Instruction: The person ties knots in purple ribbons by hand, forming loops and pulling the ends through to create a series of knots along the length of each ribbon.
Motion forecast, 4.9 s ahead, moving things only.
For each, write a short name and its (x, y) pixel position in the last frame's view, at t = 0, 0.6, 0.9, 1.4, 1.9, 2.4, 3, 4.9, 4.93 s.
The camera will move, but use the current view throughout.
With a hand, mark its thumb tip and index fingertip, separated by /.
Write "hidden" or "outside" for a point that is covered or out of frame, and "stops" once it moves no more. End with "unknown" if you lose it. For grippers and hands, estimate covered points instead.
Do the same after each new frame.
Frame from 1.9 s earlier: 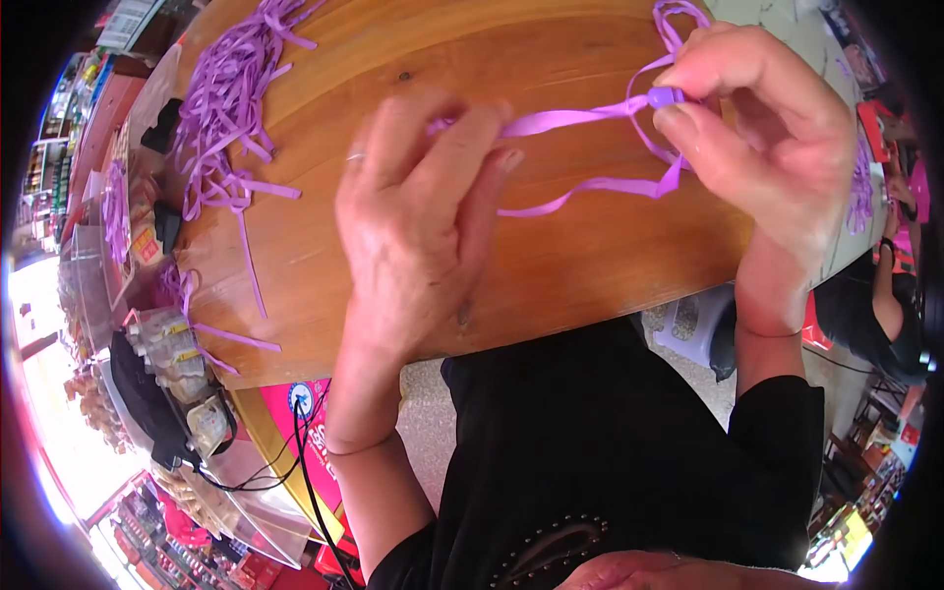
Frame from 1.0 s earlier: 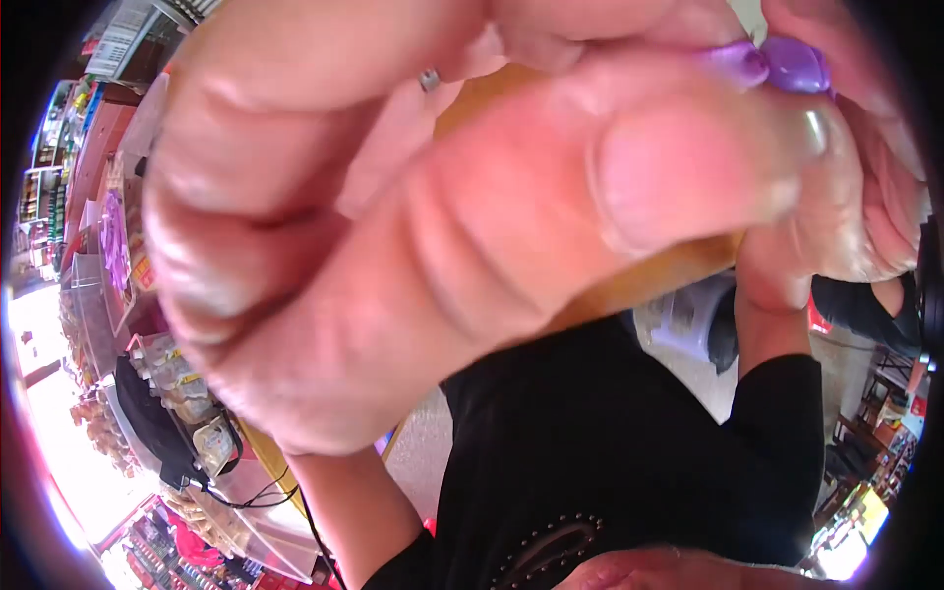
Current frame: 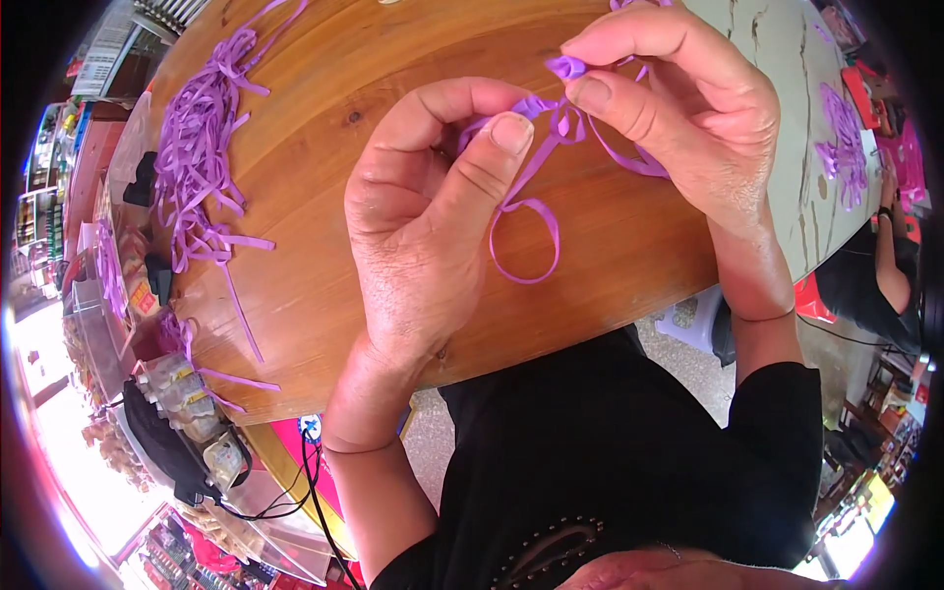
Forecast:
purple ribbon with plastic clasp ends: (561, 109) (552, 131) (517, 120) (523, 122) (525, 130) (525, 138) (529, 128) (564, 173) (558, 174)
left hand: (510, 126)/(506, 84) (489, 136)/(480, 97) (492, 142)/(485, 107) (487, 131)/(493, 102) (498, 139)/(496, 114) (502, 146)/(511, 139) (507, 156)/(499, 128) (537, 188)/(533, 159) (536, 190)/(533, 164)
right hand: (594, 101)/(578, 51) (575, 118)/(554, 90) (559, 118)/(535, 90) (573, 122)/(548, 85) (570, 131)/(553, 99) (562, 147)/(548, 126) (572, 149)/(558, 124) (581, 184)/(566, 148) (577, 187)/(563, 149)

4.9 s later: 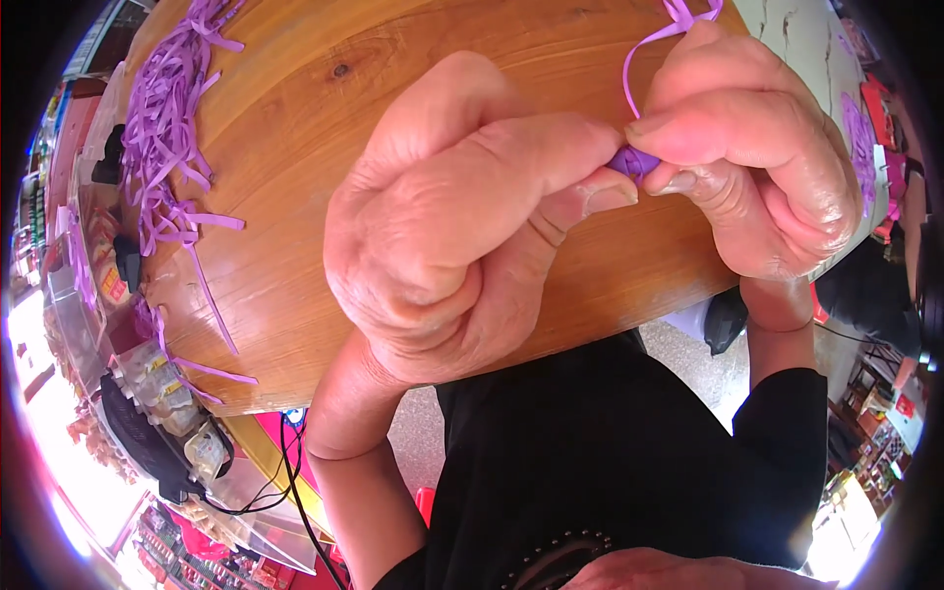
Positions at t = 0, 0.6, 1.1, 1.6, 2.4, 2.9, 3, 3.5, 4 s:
purple ribbon with plastic clasp ends: (634, 162) (642, 161) (615, 125) (606, 121) (596, 119) (602, 115) (598, 116) (584, 112) (579, 126)
left hand: (597, 179)/(603, 143) (579, 176)/(593, 144) (581, 150)/(585, 118) (569, 141)/(580, 101) (559, 137)/(573, 97) (566, 142)/(577, 94) (563, 139)/(573, 91) (552, 134)/(559, 94) (557, 146)/(571, 113)
right hand: (654, 183)/(648, 130) (656, 142)/(636, 96) (644, 129)/(626, 96) (646, 140)/(623, 78) (628, 132)/(612, 102) (636, 119)/(623, 73) (635, 120)/(618, 76) (624, 121)/(606, 87) (614, 139)/(602, 96)

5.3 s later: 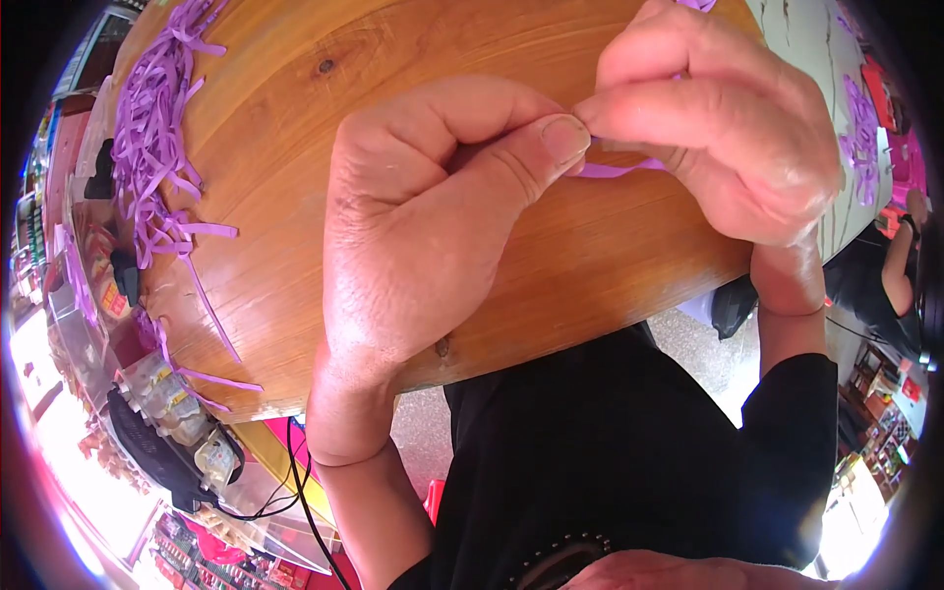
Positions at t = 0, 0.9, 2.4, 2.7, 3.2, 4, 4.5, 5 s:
purple ribbon with plastic clasp ends: (599, 165) (606, 119) (575, 94) (588, 97) (610, 103) (616, 137) (617, 149) (608, 101)
left hand: (571, 124)/(571, 115) (586, 128)/(581, 104) (565, 106)/(573, 74) (552, 103)/(568, 85) (578, 115)/(590, 89) (605, 149)/(593, 115) (584, 143)/(590, 124) (585, 124)/(585, 106)
right hand: (616, 134)/(607, 111) (615, 139)/(619, 102) (622, 105)/(620, 46) (623, 129)/(597, 81) (632, 126)/(619, 82) (628, 152)/(626, 131) (610, 135)/(627, 142) (687, 89)/(598, 109)

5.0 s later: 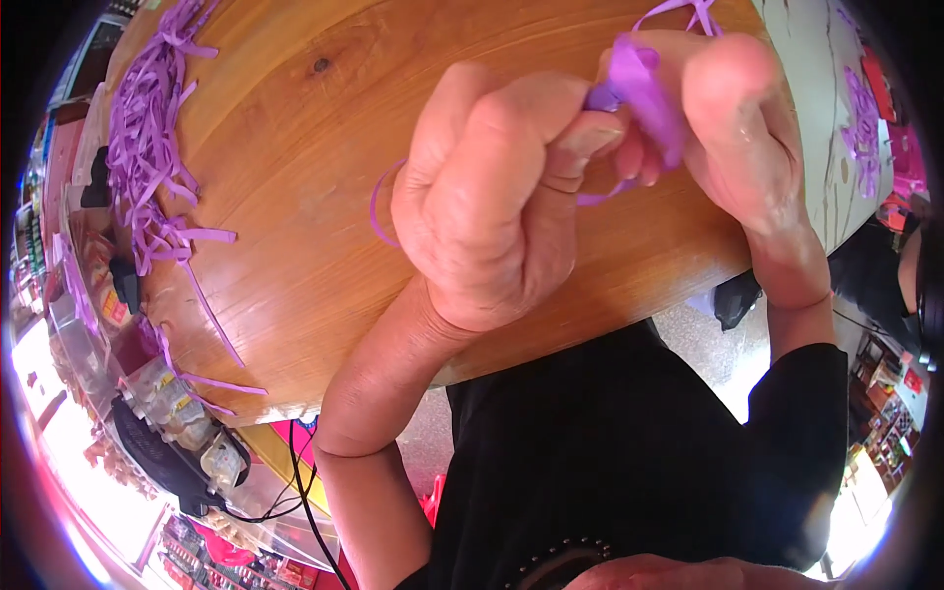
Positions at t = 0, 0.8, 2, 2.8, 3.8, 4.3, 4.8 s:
purple ribbon with plastic clasp ends: (619, 94) (554, 34) (629, 146) (593, 82) (594, 70) (608, 55) (588, 82)
left hand: (595, 119)/(595, 99) (492, 83)/(489, 40) (618, 158)/(605, 139) (556, 105)/(571, 92) (552, 94)/(563, 56) (568, 104)/(561, 69) (559, 106)/(562, 72)
right hand: (705, 85)/(606, 102) (665, 12)/outside (637, 163)/(641, 112) (601, 98)/outside (637, 86)/(610, 18) (653, 79)/(643, 27) (639, 96)/(635, 48)

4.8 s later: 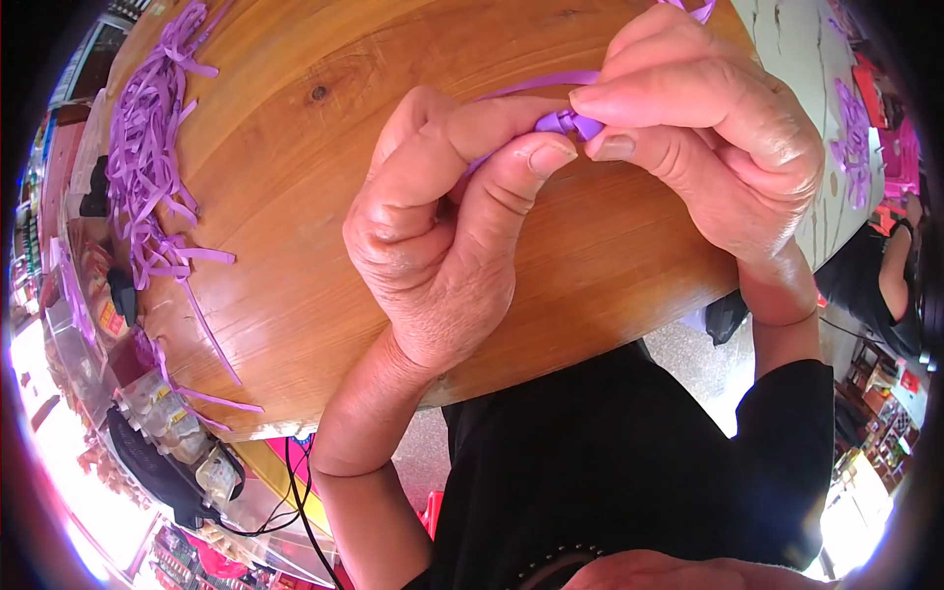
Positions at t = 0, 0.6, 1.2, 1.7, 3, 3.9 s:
purple ribbon with plastic clasp ends: (571, 124) (572, 124) (573, 131) (586, 151) (587, 124) (624, 173)
left hand: (544, 145)/(547, 113) (542, 143)/(551, 115) (550, 147)/(559, 120) (565, 159)/(569, 140) (555, 145)/(566, 104) (594, 197)/(593, 167)
right hand: (620, 136)/(615, 92) (607, 140)/(600, 98) (624, 148)/(621, 113) (580, 168)/(580, 140) (643, 157)/(603, 56) (694, 191)/(681, 139)

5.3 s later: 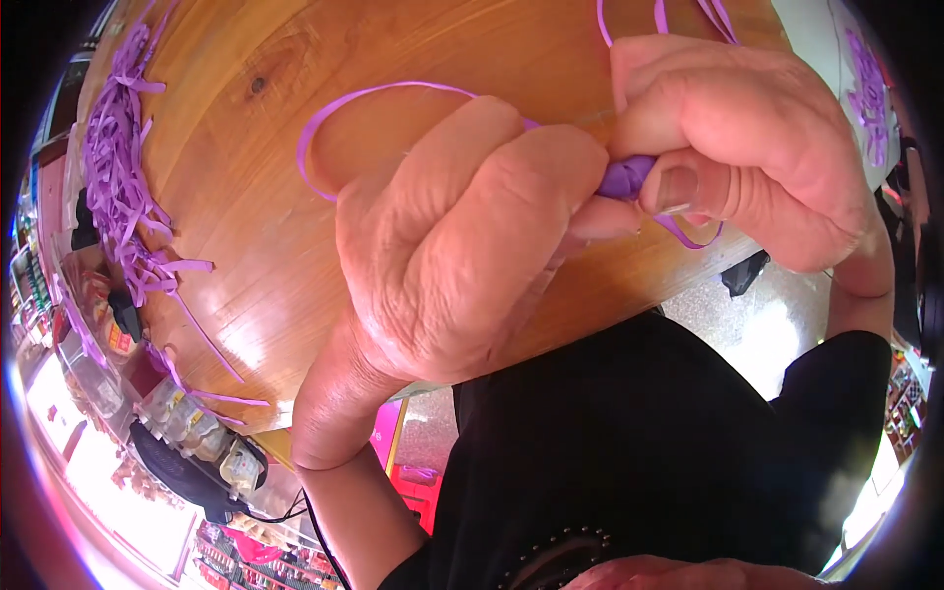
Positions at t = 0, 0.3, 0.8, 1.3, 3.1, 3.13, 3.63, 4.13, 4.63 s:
purple ribbon with plastic clasp ends: (625, 177) (619, 180) (609, 187) (594, 180) (549, 141) (551, 139) (553, 177) (514, 127) (541, 137)
left hand: (586, 211)/(571, 153) (590, 203)/(558, 157) (587, 217)/(577, 175) (588, 220)/(594, 181) (551, 190)/(510, 78) (552, 188)/(522, 80) (543, 199)/(530, 187) (427, 177)/(429, 100) (495, 172)/(477, 73)
right hand: (655, 245)/(645, 169) (632, 229)/(616, 159) (617, 247)/(626, 182) (609, 170)/(623, 187) (617, 159)/(577, 114) (615, 160)/(578, 123) (592, 199)/(583, 195) (562, 148)/(552, 115) (580, 158)/(560, 126)

